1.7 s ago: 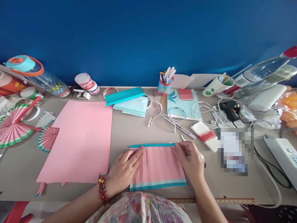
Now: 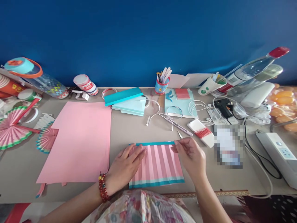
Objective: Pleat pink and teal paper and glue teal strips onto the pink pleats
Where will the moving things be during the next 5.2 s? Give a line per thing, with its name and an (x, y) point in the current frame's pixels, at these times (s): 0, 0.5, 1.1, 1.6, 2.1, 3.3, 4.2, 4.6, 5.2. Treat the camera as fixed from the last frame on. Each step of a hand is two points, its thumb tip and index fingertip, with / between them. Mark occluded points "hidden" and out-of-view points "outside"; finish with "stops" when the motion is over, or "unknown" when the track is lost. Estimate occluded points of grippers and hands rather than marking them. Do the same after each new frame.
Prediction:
left hand: (138, 162)/(145, 152) (145, 166)/(148, 151) stops
right hand: (176, 142)/(179, 144) (177, 143)/(179, 147) (176, 145)/(177, 148) (177, 144)/(178, 148) (172, 134)/(176, 138) (165, 135)/(168, 140) (177, 143)/(179, 146) (174, 143)/(178, 147) (174, 145)/(175, 148)

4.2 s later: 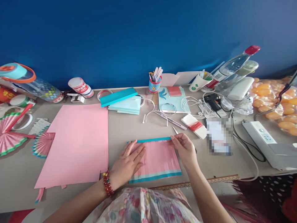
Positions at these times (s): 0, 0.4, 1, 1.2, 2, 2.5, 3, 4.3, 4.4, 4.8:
left hand: (143, 163)/(147, 148) (142, 162)/(146, 149) (142, 163)/(146, 149) (142, 163)/(146, 149) (142, 162)/(146, 149) (142, 163)/(146, 149) (136, 166)/(135, 147) (163, 169)/(167, 147) stops
right hand: (172, 136)/(174, 140) (169, 137)/(174, 140) (170, 139)/(171, 142) (170, 139)/(170, 143) (169, 138)/(170, 141) (169, 138)/(170, 141) (169, 138)/(171, 140) (171, 140)/(171, 141) (172, 140)/(172, 140) (171, 148)/(166, 139)

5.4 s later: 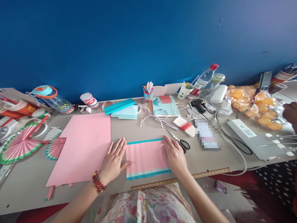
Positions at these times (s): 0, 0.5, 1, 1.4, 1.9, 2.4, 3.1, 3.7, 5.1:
round pink paper fan with teal rim: (58, 147) (58, 147) (58, 147) (58, 147) (58, 147) (59, 149) (39, 152) (134, 143) (141, 141)
left hand: (131, 160)/(128, 141) (135, 161)/(131, 142) (145, 161)/(142, 141) (133, 161)/(129, 143) (69, 166)/(56, 163) (57, 170)/(55, 167) (21, 171)/(24, 171) (141, 170)/(144, 167) (123, 150)/(126, 151)
right hand: (165, 146)/(162, 137) (154, 152)/(155, 137) (146, 152)/(144, 138) (148, 153)/(151, 137) (148, 153)/(150, 137) (148, 153)/(151, 137) (147, 154)/(150, 137) (140, 165)/(134, 150) (151, 146)/(143, 145)

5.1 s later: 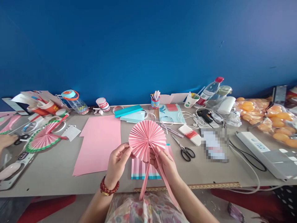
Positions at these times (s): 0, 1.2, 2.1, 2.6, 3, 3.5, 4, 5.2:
round pink paper fan with teal rim: (148, 141) (149, 137) (137, 139) (110, 140) (58, 156) stops
left hand: (131, 148)/(134, 149) (144, 151)/(141, 139) (133, 148)/(138, 142) (105, 149)/(109, 147) (99, 151)/(104, 145) (140, 160)/(143, 147) (143, 164)/(145, 149) (139, 163)/(135, 144)
right hand: (156, 147)/(149, 146) (158, 146)/(149, 143) (158, 147)/(158, 135) (155, 149)/(152, 145) (167, 150)/(164, 147) (168, 159)/(163, 154) (165, 155)/(161, 149) (158, 155)/(162, 142)

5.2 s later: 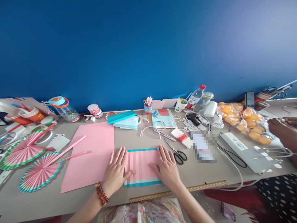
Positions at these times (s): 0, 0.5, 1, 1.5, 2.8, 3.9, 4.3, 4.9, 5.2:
pleated pink paper with teal border: (143, 167) (143, 167) (143, 167) (143, 167) (135, 138) stops
teal paper strip: (143, 150) (143, 150) (143, 150) (143, 150) (136, 127) stops
light blue paper sheet: (127, 123) (127, 124) (127, 124) (129, 131) (132, 152) (143, 162) stops
slim lilac craft knife: (166, 136) (166, 136) (166, 136) (166, 136) (166, 136) (180, 153) (176, 182) (179, 191) (178, 191)
left hand: (133, 171)/(130, 150) (137, 172)/(137, 154) (120, 148)/(123, 143) (130, 136)/(129, 139) (112, 159)/(118, 155) (140, 175)/(146, 172) (141, 173)/(147, 174) (144, 180)/(153, 176) (153, 200)/(157, 178)
right hand: (153, 161)/(156, 147) (136, 126)/(135, 126) (141, 124)/(139, 126) (139, 144)/(138, 145) (140, 156)/(138, 147) (184, 158)/(180, 153) (187, 194)/(178, 183) (186, 198)/(177, 188) (187, 199)/(177, 189)

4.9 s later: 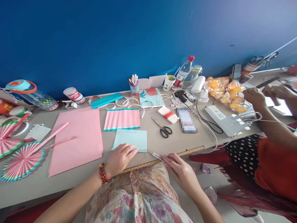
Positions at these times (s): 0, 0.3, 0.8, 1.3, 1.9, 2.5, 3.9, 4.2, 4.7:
light blue paper sheet: (130, 141) (130, 140) (130, 140) (130, 140) (130, 140) (123, 138) (120, 135) stops
slim lilac craft knife: (162, 159) (161, 159) (160, 159) (158, 158) (154, 157) (147, 146) (141, 143) (139, 144) (138, 145)
left hand: (131, 155)/(140, 150) (139, 170)/(143, 152) (140, 175)/(144, 152) unknown
right hand: (168, 163)/(161, 157) (168, 164)/(161, 158) (168, 164)/(160, 158) (169, 165)/(160, 158) (165, 163)/(156, 156) (158, 148)/(150, 145) (152, 145)/(144, 142) (150, 146)/(142, 143) (148, 147)/(141, 144)

